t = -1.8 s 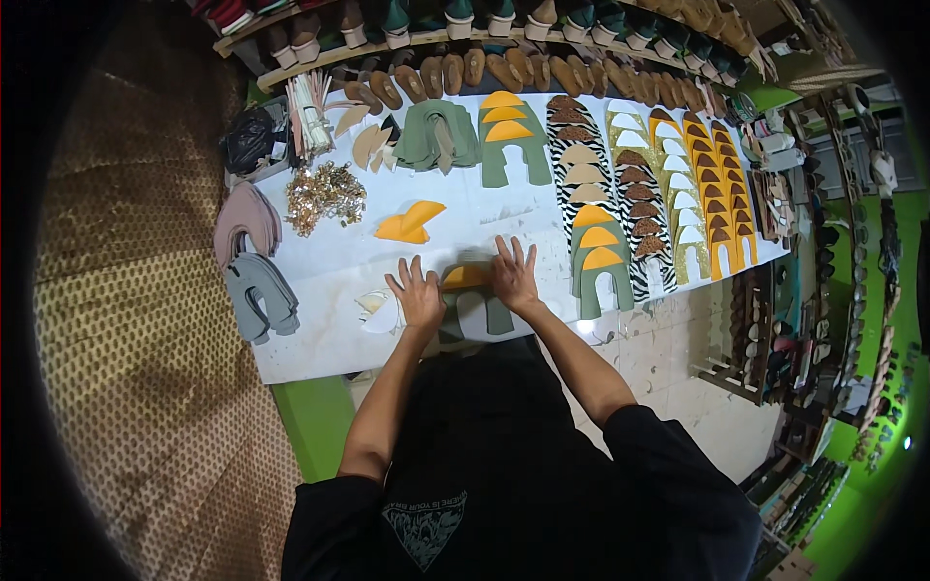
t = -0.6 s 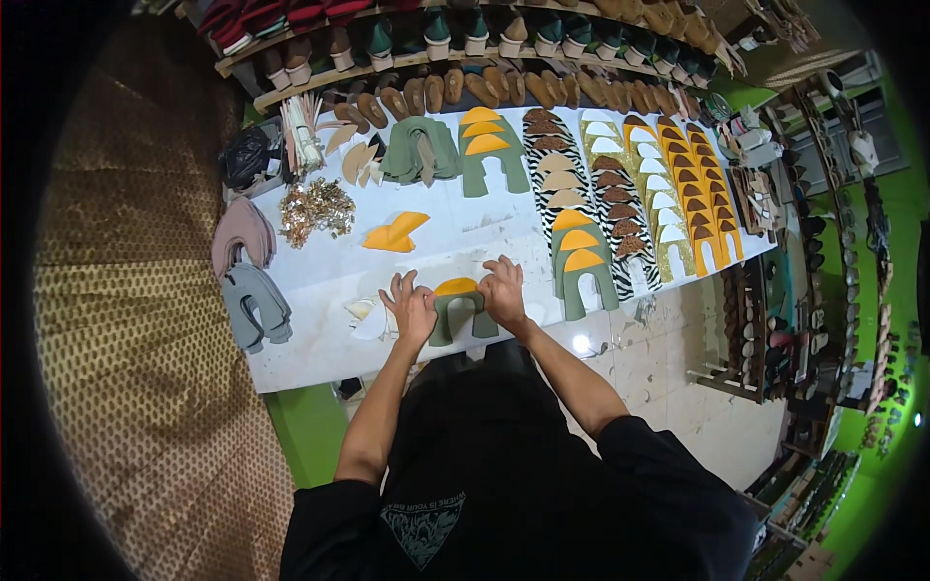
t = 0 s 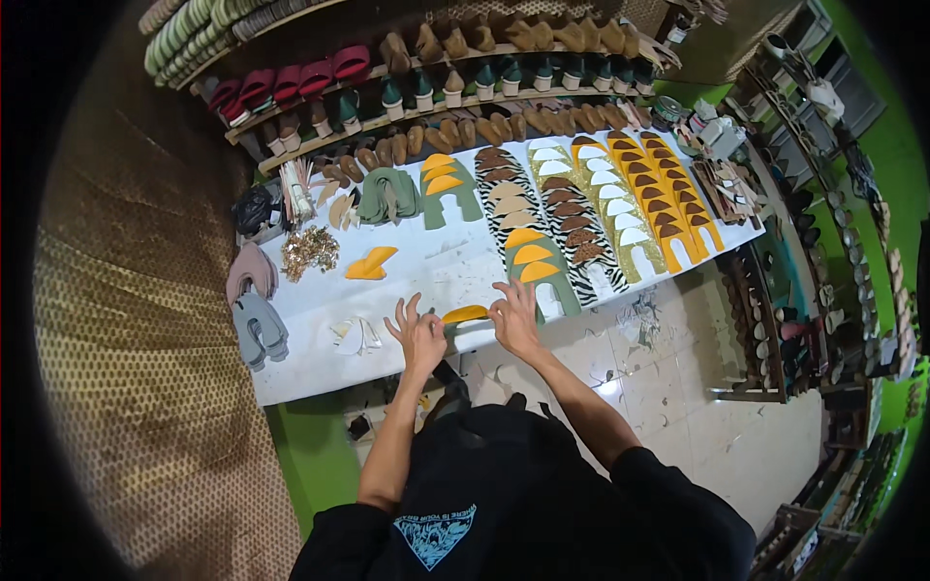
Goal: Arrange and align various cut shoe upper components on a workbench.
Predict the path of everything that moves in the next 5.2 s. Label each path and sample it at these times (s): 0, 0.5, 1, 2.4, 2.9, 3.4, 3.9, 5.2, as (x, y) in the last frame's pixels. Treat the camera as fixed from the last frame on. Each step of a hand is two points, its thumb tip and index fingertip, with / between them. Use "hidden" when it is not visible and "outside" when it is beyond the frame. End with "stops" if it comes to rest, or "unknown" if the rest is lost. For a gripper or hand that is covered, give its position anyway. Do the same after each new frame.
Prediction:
green shoe upper with yellow toe cap: (466, 318) (482, 350) (464, 347) (450, 204) stops
left hand: (439, 327)/(437, 327) (455, 359)/(451, 357) (443, 353)/(439, 353) (435, 214)/(430, 216) (439, 217)/(436, 213) (438, 236)/(443, 218) (437, 238)/(435, 213) (358, 234)/(353, 235)
right hand: (493, 315)/(495, 316) (509, 343)/(510, 345) (495, 343)/(496, 343) (471, 210)/(477, 210) (466, 207)/(464, 203) (466, 229)/(452, 216) (479, 222)/(470, 207) (412, 220)/(413, 214)

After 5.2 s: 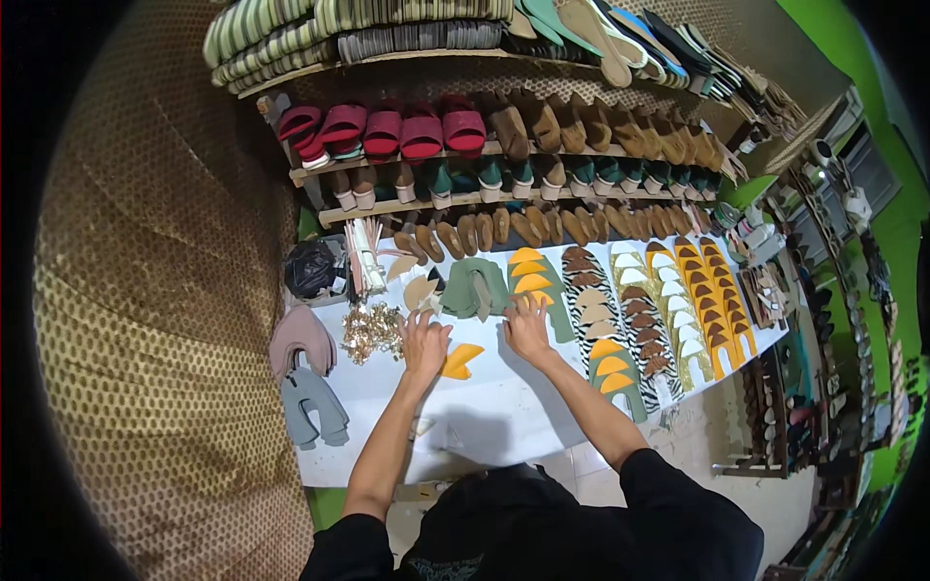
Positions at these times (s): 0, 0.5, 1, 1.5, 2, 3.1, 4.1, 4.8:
green U-shaped shoe upper: (475, 273) (475, 273) (463, 280) (472, 295) (483, 289) (563, 323) (531, 331) (468, 287)
left hand: (448, 330)/(440, 330) (452, 299)/(446, 282) (453, 291)/(448, 273) (451, 301)/(451, 297) (460, 306)/(454, 303) (560, 329)/(548, 317) (517, 337)/(507, 331) (442, 296)/(439, 284)
right hand: (506, 323)/(507, 315) (463, 279)/(464, 260) (467, 279)/(464, 273) (493, 290)/(493, 285) (504, 310)/(508, 294) (588, 333)/(595, 311) (553, 338)/(557, 318) (505, 302)/(512, 290)

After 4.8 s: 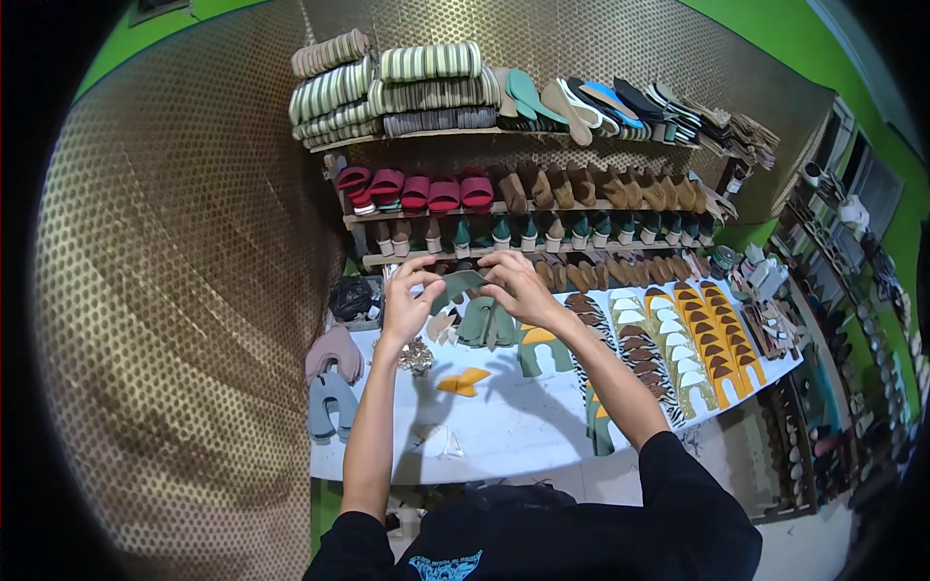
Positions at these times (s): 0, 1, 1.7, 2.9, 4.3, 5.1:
green U-shaped shoe upper: (461, 283) (459, 290) (529, 306) (521, 404) (518, 455) (519, 448)
left hand: (443, 288)/(441, 281) (435, 289)/(433, 285) (524, 309)/(518, 304) (531, 404)/(528, 401) (494, 450)/(491, 447) (496, 433)/(491, 431)
right hand: (485, 293)/(492, 287) (481, 294)/(487, 287) (549, 323)/(550, 308) (546, 400)/(549, 390) (540, 442)/(540, 440) (539, 430)/(538, 426)

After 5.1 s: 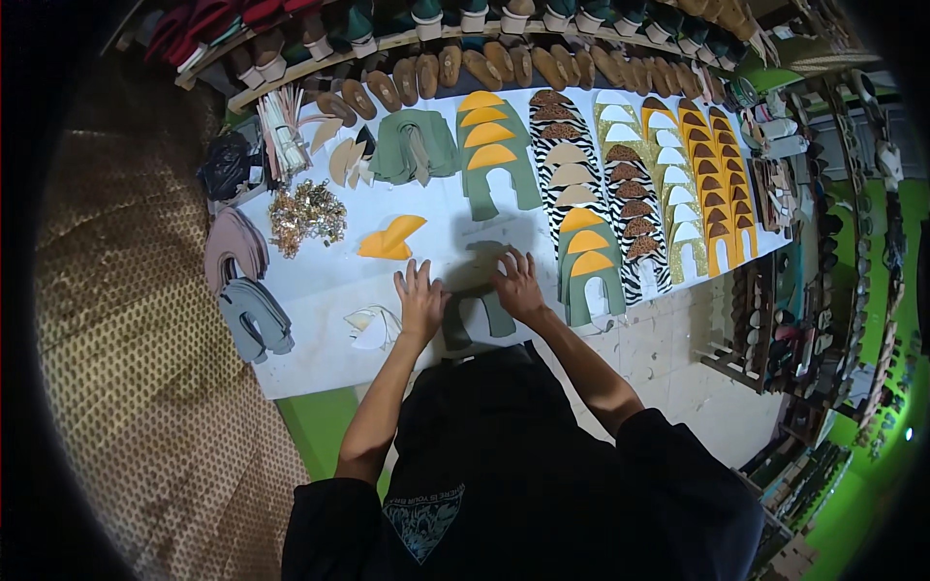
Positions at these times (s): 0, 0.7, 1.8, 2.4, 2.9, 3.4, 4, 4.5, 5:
yellow half-moon toe cap: (384, 245) (388, 238) (377, 254) (375, 304) (380, 324) (384, 323) (394, 322) (417, 314) (465, 274)
left hand: (443, 294)/(437, 293) (409, 250)/(399, 239) (365, 278)/(358, 268) (352, 298)/(355, 292) (359, 308)/(344, 297) (363, 318)/(356, 317) (379, 323)/(378, 322) (408, 315)/(407, 316) (450, 265)/(446, 266)
right hand: (496, 284)/(495, 278) (481, 293)/(488, 288) (400, 269)/(400, 264) (411, 309)/(400, 295) (407, 320)/(403, 318) (409, 314)/(405, 317) (428, 312)/(423, 313) (442, 315)/(445, 313) (490, 271)/(493, 255)

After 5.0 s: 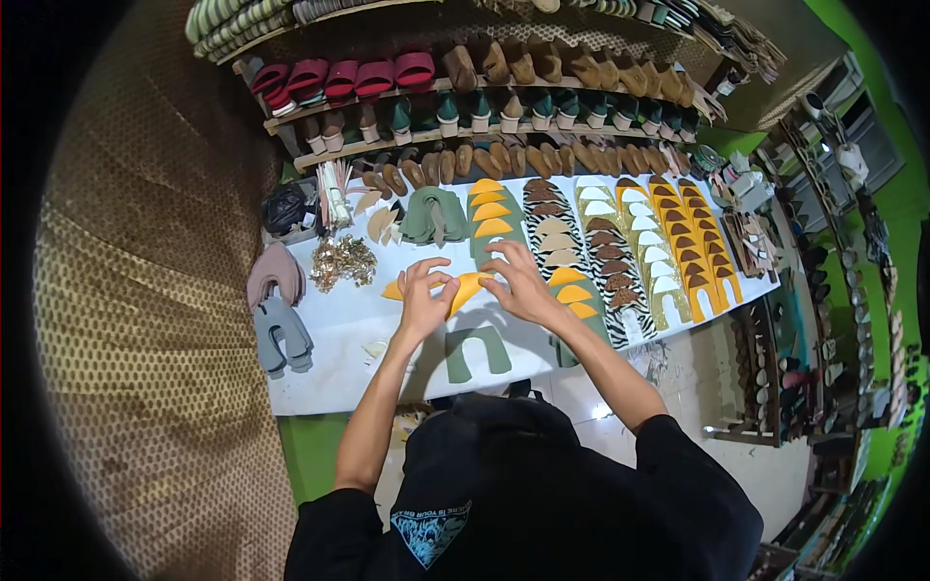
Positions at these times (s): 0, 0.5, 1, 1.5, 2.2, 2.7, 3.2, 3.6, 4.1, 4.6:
yellow half-moon toe cap: (466, 288) (488, 273) (484, 286) (479, 345) (470, 333) stops
left hand: (456, 285)/(454, 287) (473, 274)/(469, 275) (465, 294)/(462, 295) (459, 354)/(455, 355) (455, 336)/(449, 337) (453, 334)/(447, 333) (454, 336)/(449, 336) (454, 336)/(447, 332) (443, 358)/(447, 341) (447, 359)/(451, 340)
right hand: (485, 284)/(488, 273) (503, 264)/(508, 261) (500, 274)/(505, 274) (497, 342)/(500, 337) (484, 330)/(493, 326) stops

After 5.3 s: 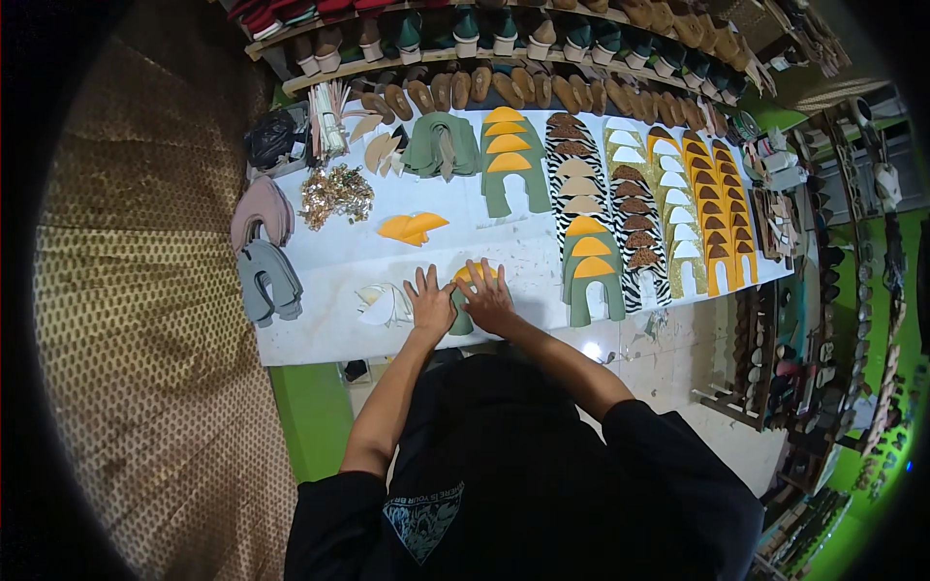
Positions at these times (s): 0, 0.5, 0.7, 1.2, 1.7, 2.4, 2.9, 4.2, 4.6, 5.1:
green U-shaped shoe upper: (464, 293) (464, 293) (464, 293) (464, 293) (464, 293) (477, 284) (478, 284) (525, 205) (515, 192) (514, 190)
yellow half-moon toe cap: (469, 272) (471, 272) (471, 272) (471, 272) (471, 272) (475, 273) (478, 276) (519, 203) (508, 190) (506, 189)
left hand: (448, 301)/(451, 284) (448, 300)/(452, 286) (448, 299)/(452, 287) (449, 299)/(450, 284) (451, 303)/(444, 280) (453, 283)/(448, 281) (450, 285)/(448, 284) (494, 214)/(492, 216) (486, 200)/(483, 204) (485, 199)/(477, 203)
right hand: (462, 308)/(457, 279) (477, 302)/(474, 276) (488, 300)/(485, 275) (501, 295)/(497, 274) (503, 295)/(496, 274) (501, 292)/(499, 276) (500, 282)/(504, 271) (539, 209)/(542, 209) (529, 191)/(533, 193) (522, 197)/(512, 183)

